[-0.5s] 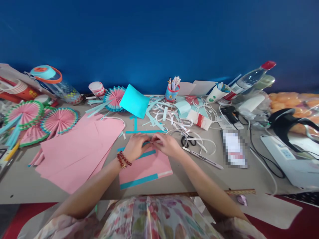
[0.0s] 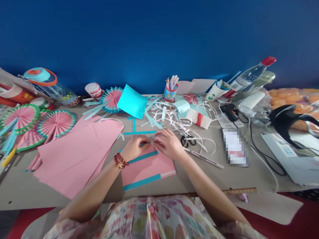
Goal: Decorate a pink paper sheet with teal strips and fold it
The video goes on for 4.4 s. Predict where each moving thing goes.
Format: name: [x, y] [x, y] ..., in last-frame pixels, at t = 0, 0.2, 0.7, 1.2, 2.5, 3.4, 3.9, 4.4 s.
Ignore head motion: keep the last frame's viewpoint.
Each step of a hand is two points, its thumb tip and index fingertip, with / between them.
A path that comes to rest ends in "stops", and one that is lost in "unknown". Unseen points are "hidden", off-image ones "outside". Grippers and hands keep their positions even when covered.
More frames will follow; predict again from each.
pink paper sheet with teal edging: [148, 165] [148, 165] [146, 165] [146, 165] [147, 163] [144, 157] [142, 157] [139, 160]
short white tape backing strip: [168, 174] [168, 174] [168, 174] [168, 174] [168, 174] [161, 167] hidden hidden
left hand: [150, 143]/[151, 146] [150, 144]/[151, 146] [148, 145]/[151, 147] [148, 145]/[150, 147] [148, 142]/[148, 144] [154, 167]/[158, 170] [154, 165]/[155, 171] [158, 170]/[159, 175]
right hand: [155, 142]/[155, 143] [155, 144]/[154, 144] [154, 145]/[152, 146] [154, 146]/[153, 146] [175, 147]/[174, 139] [166, 160]/[167, 147] [162, 165]/[160, 164] [163, 168]/[161, 170]

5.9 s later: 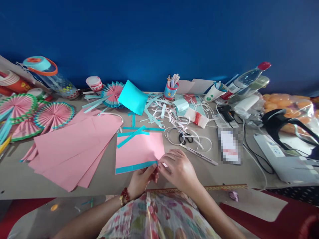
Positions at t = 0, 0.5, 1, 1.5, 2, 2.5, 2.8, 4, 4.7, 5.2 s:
pink paper sheet with teal edging: [140, 151] [140, 151] [141, 152] [141, 163] [141, 163] [143, 164] [137, 176] [141, 169] stops
teal paper strip: [131, 137] [131, 137] [131, 137] [131, 137] [131, 140] [131, 146] [134, 154] [132, 168] [159, 150] [156, 148]
long teal paper strip: [147, 129] [147, 129] [147, 129] [147, 129] [147, 129] [143, 133] [144, 139] [155, 127] stops
short white tape backing strip: hidden [165, 164] [216, 131] [182, 124] hidden hidden hidden hidden hidden hidden
left hand: [156, 164]/[158, 171] [156, 164]/[158, 171] [152, 165]/[155, 172] [124, 142]/[127, 136] [123, 145]/[125, 142] [120, 150]/[123, 149] [119, 153]/[122, 152] [129, 157]/[131, 153] [146, 167]/[148, 161] [146, 166]/[146, 158]
right hand: [163, 162]/[161, 166] [162, 161]/[162, 165] [224, 132]/[223, 131] [188, 126]/[188, 128] [184, 136]/[181, 136] [162, 144]/[157, 140] [160, 146]/[155, 141] [137, 153]/[133, 153] [159, 145]/[159, 145] [159, 145]/[158, 146]

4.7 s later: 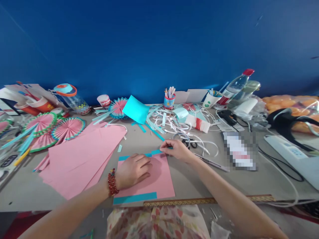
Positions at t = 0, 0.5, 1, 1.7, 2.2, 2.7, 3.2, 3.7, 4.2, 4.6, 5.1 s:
left hand: [149, 174]/[151, 168] [149, 173]/[149, 165] [150, 172]/[150, 164] [150, 171]/[151, 164] [149, 171]/[152, 163] [149, 171]/[154, 162] [149, 170]/[154, 162] [149, 170]/[154, 162] [149, 171]/[154, 162] [149, 170]/[154, 162] [151, 172]/[154, 159]
right hand: [161, 149]/[162, 150] [161, 151]/[161, 152] [161, 150]/[161, 151] [161, 152]/[160, 152] [162, 152]/[160, 152] [162, 152]/[161, 151] [167, 151]/[166, 152] stops

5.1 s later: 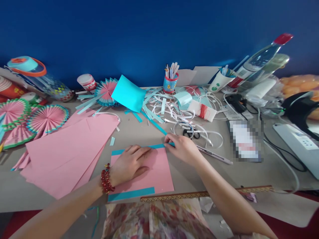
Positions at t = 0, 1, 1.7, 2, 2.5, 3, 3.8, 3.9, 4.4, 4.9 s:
teal paper strip: [160, 146] [169, 144] [158, 138] [159, 142] [159, 146] [161, 145] stops
left hand: [148, 167]/[152, 153] [156, 156]/[162, 152] [155, 144]/[155, 133] [156, 141]/[159, 139] [152, 146]/[158, 147] stops

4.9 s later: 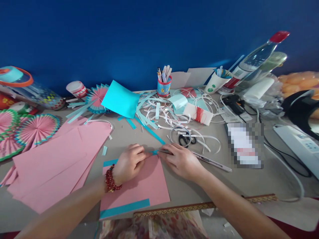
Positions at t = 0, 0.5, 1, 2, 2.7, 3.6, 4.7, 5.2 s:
pink paper sheet with teal edging: [135, 185] [135, 185] [135, 185] [135, 185] [135, 185] [135, 185] [135, 185] [129, 188]
teal paper strip: [155, 152] [155, 152] [155, 152] [168, 148] [169, 151] [173, 164] stops
thin white tape roll: [180, 137] [180, 137] [180, 137] [180, 137] [180, 137] [180, 137] [181, 124] [182, 119]
left hand: [145, 156]/[154, 156] [145, 157]/[153, 155] [145, 157]/[153, 157] [151, 165]/[158, 159] [153, 164]/[159, 152] [154, 167]/[154, 154] [147, 162]/[144, 154] [146, 160]/[142, 157]
right hand: [165, 157]/[159, 156] [165, 156]/[159, 155] [164, 161]/[159, 157] [166, 147]/[166, 143] [172, 151]/[170, 151] [187, 163]/[181, 161] [189, 135]/[189, 133] [184, 140]/[188, 137]

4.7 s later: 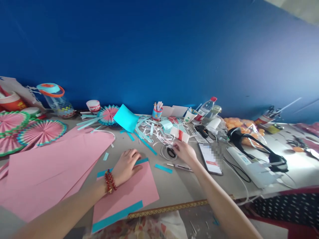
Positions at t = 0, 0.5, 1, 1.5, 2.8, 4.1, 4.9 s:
pink paper sheet with teal edging: [126, 191] [124, 193] [125, 190] [129, 181] [132, 179] stops
black-handled scissors: [171, 152] [171, 149] [171, 148] [178, 143] [150, 152] stops
thin white tape roll: [168, 140] [170, 136] [171, 133] [172, 129] stops
left hand: [143, 165]/[141, 160] [142, 164]/[139, 162] [140, 162]/[143, 157] [136, 151]/[135, 153] [134, 147]/[133, 152] stops
right hand: [175, 148]/[174, 146] [171, 151]/[173, 149] [175, 152]/[175, 152] [180, 149]/[178, 147] [156, 154]/[156, 150] [153, 154]/[154, 152] [153, 155]/[155, 154]

